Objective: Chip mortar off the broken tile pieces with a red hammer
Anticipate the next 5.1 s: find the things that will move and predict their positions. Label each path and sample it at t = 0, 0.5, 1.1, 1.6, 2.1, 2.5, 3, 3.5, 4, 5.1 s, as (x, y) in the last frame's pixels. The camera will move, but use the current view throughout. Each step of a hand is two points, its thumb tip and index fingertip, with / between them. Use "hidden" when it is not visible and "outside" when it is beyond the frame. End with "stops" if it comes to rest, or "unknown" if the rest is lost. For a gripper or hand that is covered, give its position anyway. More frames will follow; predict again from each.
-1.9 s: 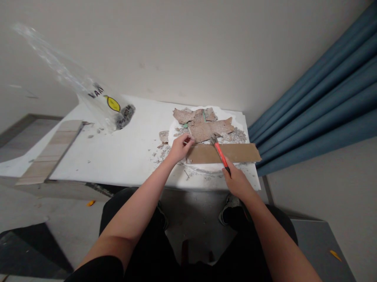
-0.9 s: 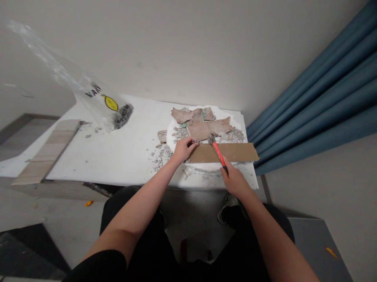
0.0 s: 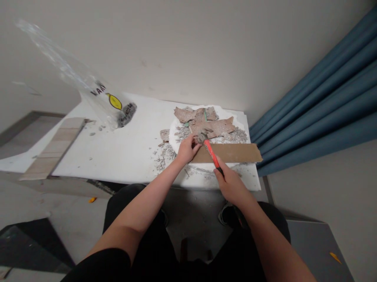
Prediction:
red and black claw hammer: (216, 163) (219, 160) (215, 162) (214, 162) (215, 163) (224, 163) stops
left hand: (201, 144)/(199, 137) (201, 145)/(199, 136) (201, 145)/(199, 136) (193, 144)/(193, 132) (172, 142)/(172, 133) (172, 163)/(172, 163) (174, 163)/(174, 164) (176, 165)/(176, 165) (170, 157)/(171, 156) (201, 142)/(199, 143)

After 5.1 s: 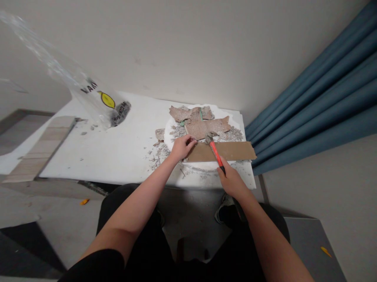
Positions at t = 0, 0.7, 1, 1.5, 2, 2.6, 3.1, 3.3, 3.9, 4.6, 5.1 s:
red and black claw hammer: (220, 162) (219, 158) (217, 156) (215, 159) (209, 162) (221, 161) stops
left hand: (196, 142)/(195, 142) (198, 143)/(196, 146) (198, 143)/(195, 147) (194, 145)/(196, 139) (180, 139)/(182, 133) (181, 174)/(183, 176) (169, 159)/(168, 157) (175, 144)/(174, 142) (199, 141)/(196, 143) stops
right hand: (219, 168)/(217, 154) (217, 166)/(216, 149) (214, 164)/(214, 148) (212, 167)/(212, 150) (210, 169)/(210, 155) (220, 167)/(219, 155) stops

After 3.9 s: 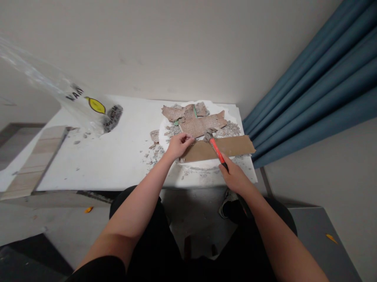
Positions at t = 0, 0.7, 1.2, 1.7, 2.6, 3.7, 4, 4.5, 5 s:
red and black claw hammer: (221, 158) (222, 159) (221, 158) (213, 157) (212, 158) (217, 160) stops
left hand: (194, 140)/(192, 141) (196, 141)/(193, 144) (196, 140)/(193, 144) (196, 142)/(193, 145) (186, 142)/(186, 135) (167, 166)/(165, 165) (166, 159)/(165, 158) (166, 156)/(166, 157) (178, 138)/(177, 141)
right hand: (221, 165)/(219, 152) (221, 166)/(219, 152) (221, 166)/(219, 152) (213, 164)/(211, 147) (210, 167)/(209, 150) (216, 166)/(214, 151) stops

